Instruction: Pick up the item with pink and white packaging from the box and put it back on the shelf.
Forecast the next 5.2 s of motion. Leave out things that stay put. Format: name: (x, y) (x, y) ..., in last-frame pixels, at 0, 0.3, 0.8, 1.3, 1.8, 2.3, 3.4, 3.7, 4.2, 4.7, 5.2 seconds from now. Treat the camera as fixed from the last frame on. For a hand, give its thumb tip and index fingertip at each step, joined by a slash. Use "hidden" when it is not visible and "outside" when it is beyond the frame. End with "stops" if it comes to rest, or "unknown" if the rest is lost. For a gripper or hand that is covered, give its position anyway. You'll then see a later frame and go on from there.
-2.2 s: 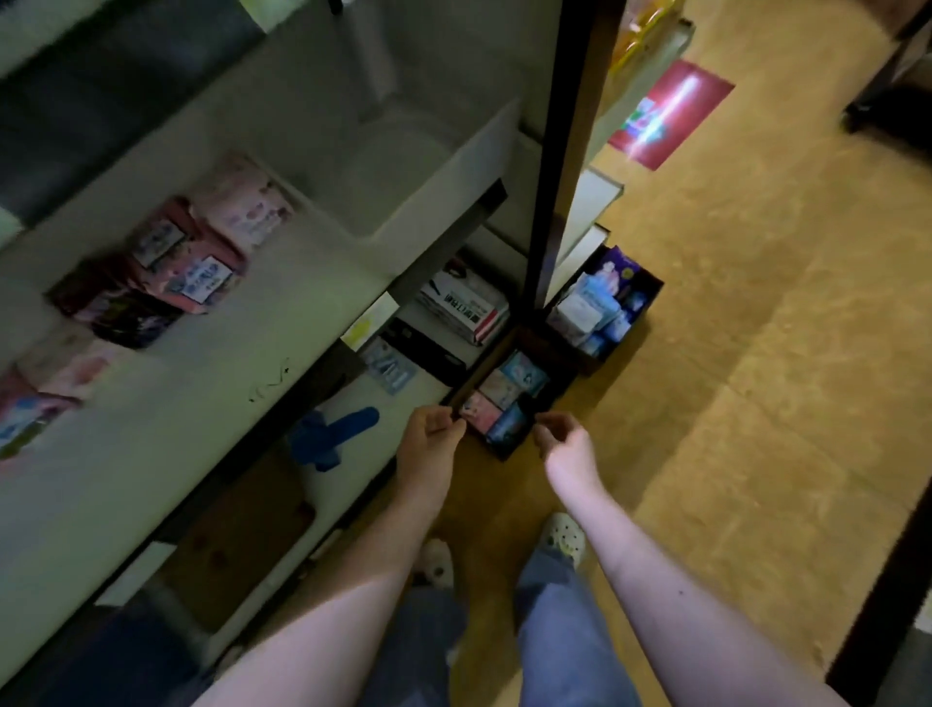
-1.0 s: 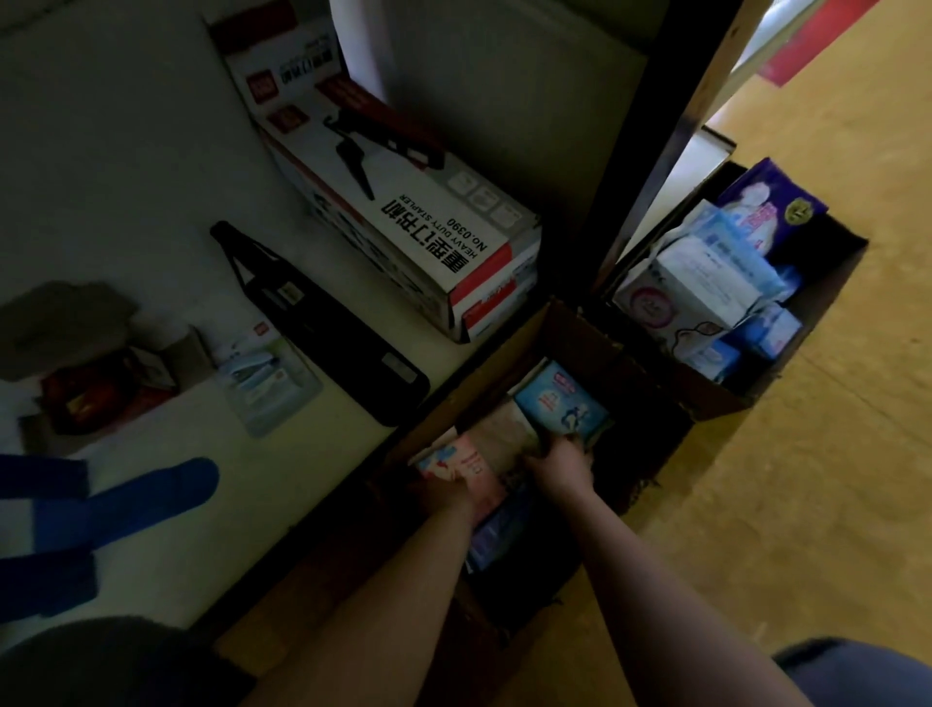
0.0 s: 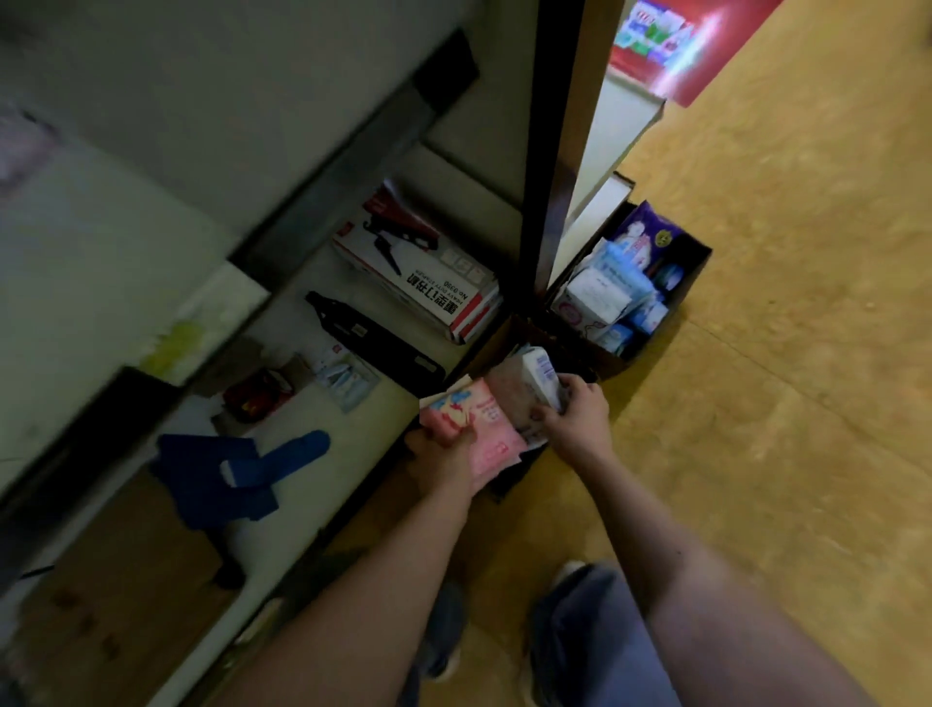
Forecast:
pink sanitary pad pack: (473, 429) (441, 428) outside hidden hidden hidden hidden hidden hidden hidden hidden
white and peach ABC pad pack: (524, 389) (547, 370) hidden hidden hidden hidden hidden hidden hidden hidden hidden
left hand: (474, 428)/(432, 436) (437, 423)/(370, 430) unknown
right hand: (539, 411)/(557, 380) (553, 399)/(587, 353) unknown

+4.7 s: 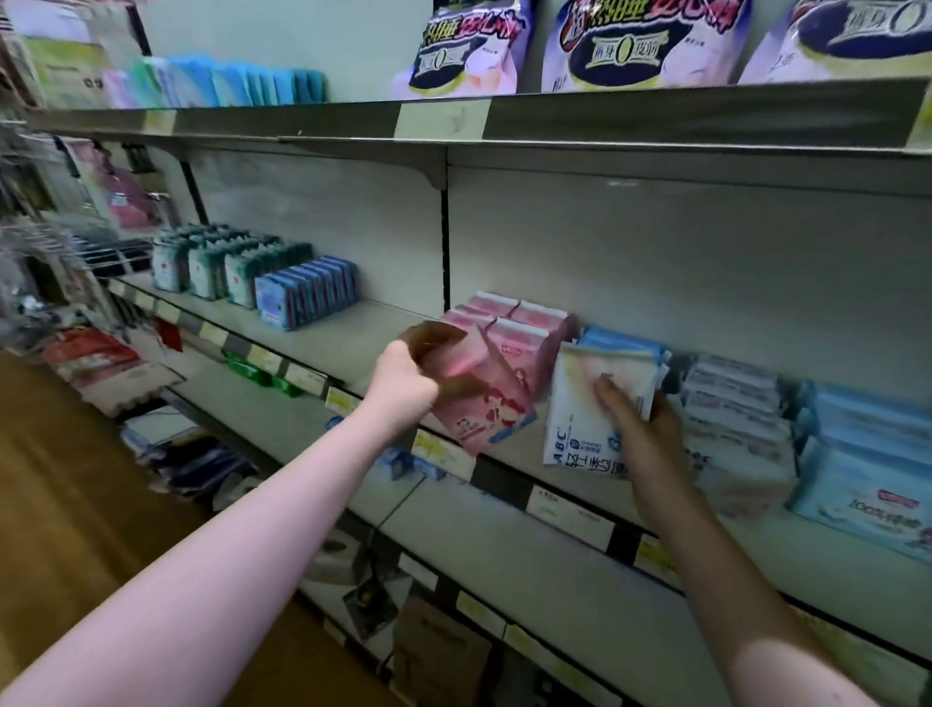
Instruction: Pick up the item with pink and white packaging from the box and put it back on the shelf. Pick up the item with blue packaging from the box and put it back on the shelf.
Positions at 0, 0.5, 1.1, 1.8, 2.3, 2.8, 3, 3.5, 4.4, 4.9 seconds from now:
pink sanitary pad pack: (478, 388) (455, 375) (468, 376) (437, 362) (437, 362) (437, 362) (437, 362) (437, 362) (437, 362) hidden
white and peach ABC pad pack: (599, 408) (527, 370) (521, 378) (586, 380) (680, 442) (707, 488) (706, 500) (716, 505) (685, 489) (685, 489)
left hand: (485, 385)/(461, 336) (438, 365)/(454, 331) (443, 361)/(462, 320) (564, 405)/(577, 330) (653, 475)/(692, 389) (677, 507)/(697, 420) (678, 515)/(690, 427) (689, 515)/(693, 430) (819, 572)/(819, 508) outside
right hand: (598, 377)/(604, 376) (526, 343)/(537, 345) (515, 351)/(534, 355) (613, 351)/(605, 358) (708, 427)/(745, 392) (730, 481)/(767, 454) (732, 493)/(764, 473) (739, 496)/(780, 484) (899, 648)/(929, 639) outside

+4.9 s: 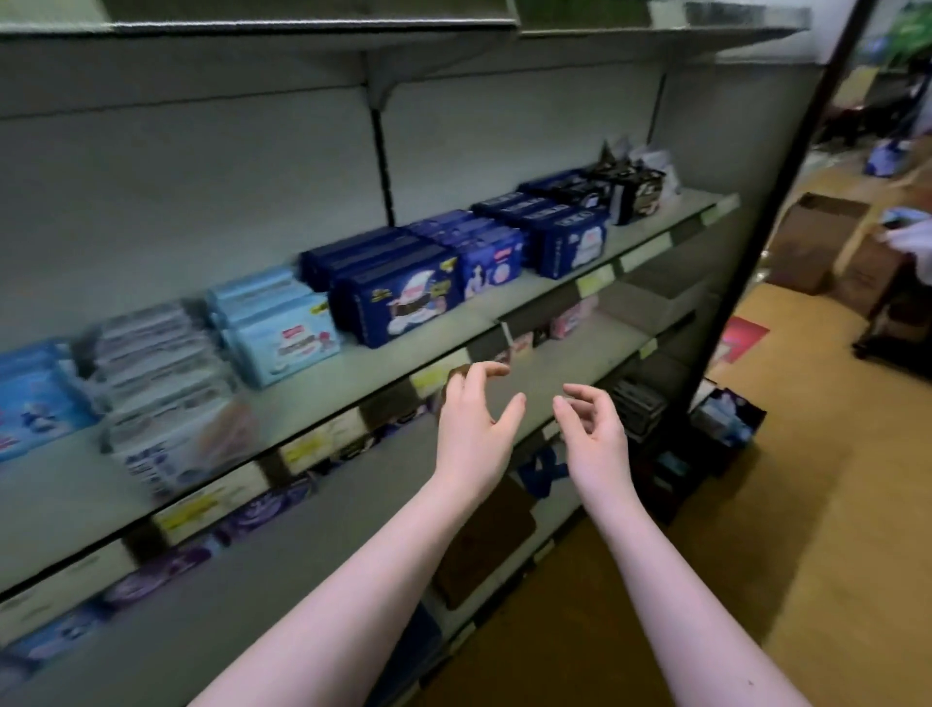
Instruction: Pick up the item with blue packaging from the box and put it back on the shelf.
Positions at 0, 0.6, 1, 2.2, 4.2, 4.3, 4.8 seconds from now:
blue cartoon pad pack: (671, 465) (671, 465) (671, 465) (671, 465) (669, 489) (668, 482) (700, 437)
blue cartoon pad pack: hidden hidden (681, 464) (681, 464) (677, 467) (676, 465) (712, 432)
left hand: (520, 390)/(508, 365) (796, 390)/(783, 372) (785, 360)/(778, 350) (776, 328)/(769, 325) (668, 497)/(654, 500) (670, 491)/(650, 491) (698, 441)/(679, 444)
right hand: (559, 394)/(558, 384) (828, 402)/(821, 398) (823, 384)/(818, 383) (795, 341)/(792, 345) (679, 476)/(693, 469) (677, 474)/(690, 467) (709, 439)/(721, 430)

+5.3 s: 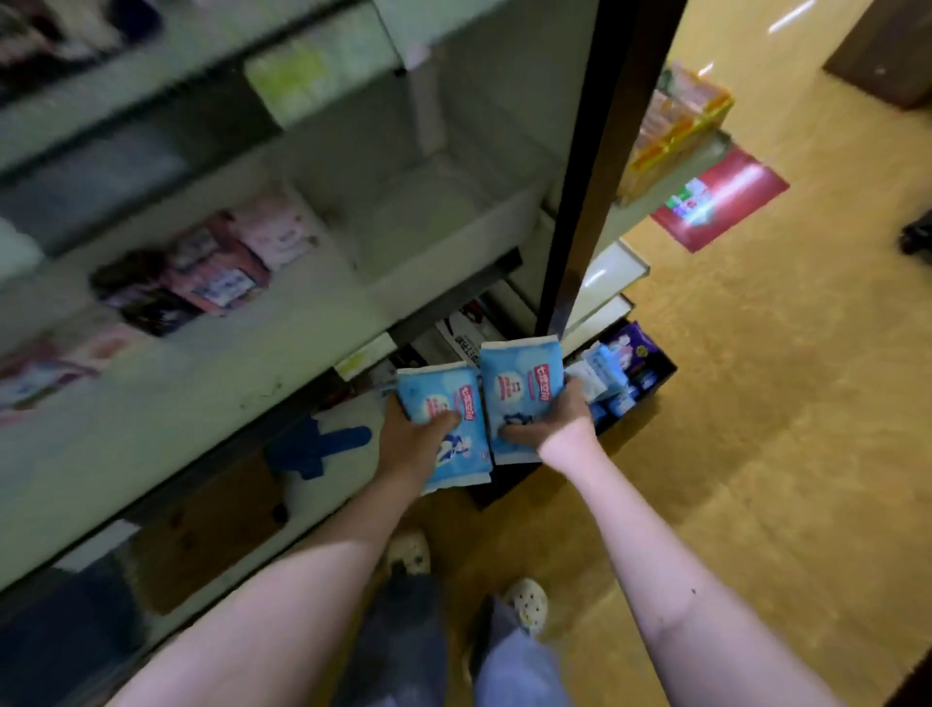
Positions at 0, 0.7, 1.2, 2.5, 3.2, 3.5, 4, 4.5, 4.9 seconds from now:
blue cartoon pad pack: (444, 426) outside hidden hidden hidden hidden hidden hidden hidden
blue cartoon pad pack: (523, 396) (19, 579) hidden hidden hidden hidden hidden hidden hidden
left hand: (465, 413)/(433, 396) outside unknown
right hand: (500, 427)/(540, 386) outside/(14, 536) unknown

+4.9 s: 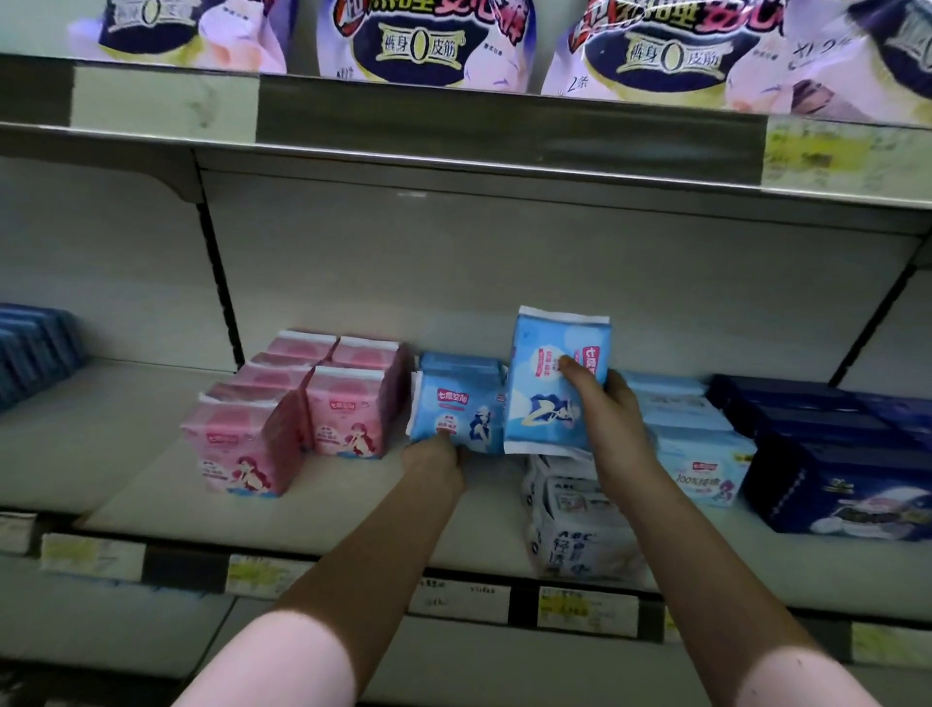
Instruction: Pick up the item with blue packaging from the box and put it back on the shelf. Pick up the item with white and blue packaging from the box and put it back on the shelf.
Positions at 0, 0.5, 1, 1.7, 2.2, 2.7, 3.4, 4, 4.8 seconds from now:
blue cartoon pad pack: (558, 383) (544, 385) (502, 391) (457, 422) (453, 437) (457, 449) (458, 454) (498, 486) hidden
left hand: (453, 428)/(447, 427) (447, 404)/(443, 414) (436, 398)/(433, 407) (447, 392)/(428, 393) (436, 401)/(417, 398) (436, 411)/(420, 414) (440, 422)/(407, 400) (747, 467)/(713, 416) unknown
right hand: (563, 357)/(567, 360) (548, 370)/(552, 363) (501, 406)/(533, 367) (452, 439)/(474, 378) (479, 412)/(498, 392) (468, 427)/(469, 422) (483, 413)/(499, 391) (836, 496)/(836, 471) unknown

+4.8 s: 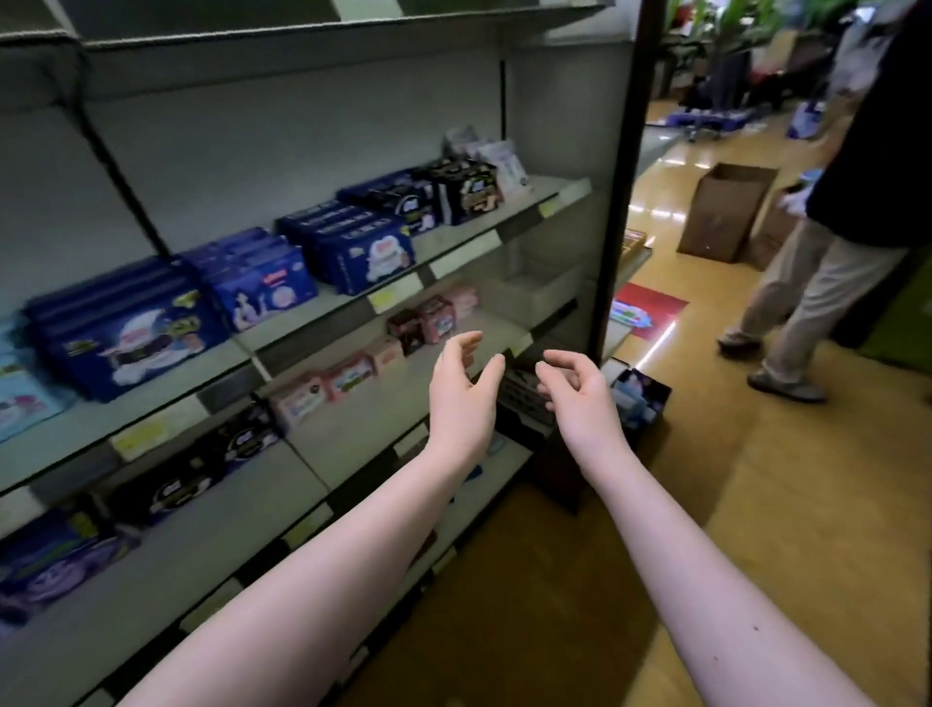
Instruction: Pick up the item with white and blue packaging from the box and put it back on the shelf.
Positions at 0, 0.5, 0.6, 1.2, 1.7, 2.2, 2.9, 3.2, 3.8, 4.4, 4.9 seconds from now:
white ABC pad pack: hidden hidden hidden hidden (628, 399) (628, 399) (628, 399) (624, 405) (623, 404) (650, 360) (653, 316)
light blue pad pack: (629, 394) (629, 394) (629, 394) (629, 394) (629, 394) (629, 394) (629, 394) (635, 396) (636, 393) (674, 347) (666, 301)
left hand: (499, 351)/(486, 328) (599, 329)/(598, 323) (598, 321)/(598, 316) (658, 297)/(659, 297) (702, 282)/(699, 283) (675, 291)/(667, 292) (631, 383)/(621, 388) (625, 398)/(609, 413) (622, 397)/(606, 408) (647, 352)/(634, 364) (647, 311)/(639, 327)
right hand: (538, 358)/(537, 348) (636, 342)/(635, 338) (637, 335)/(636, 332) (691, 317)/(689, 319) (739, 295)/(735, 299) (708, 298)/(706, 301) (652, 388)/(653, 386) (634, 399)/(639, 394) (635, 394)/(640, 388) (672, 341)/(673, 347) (666, 297)/(663, 301)

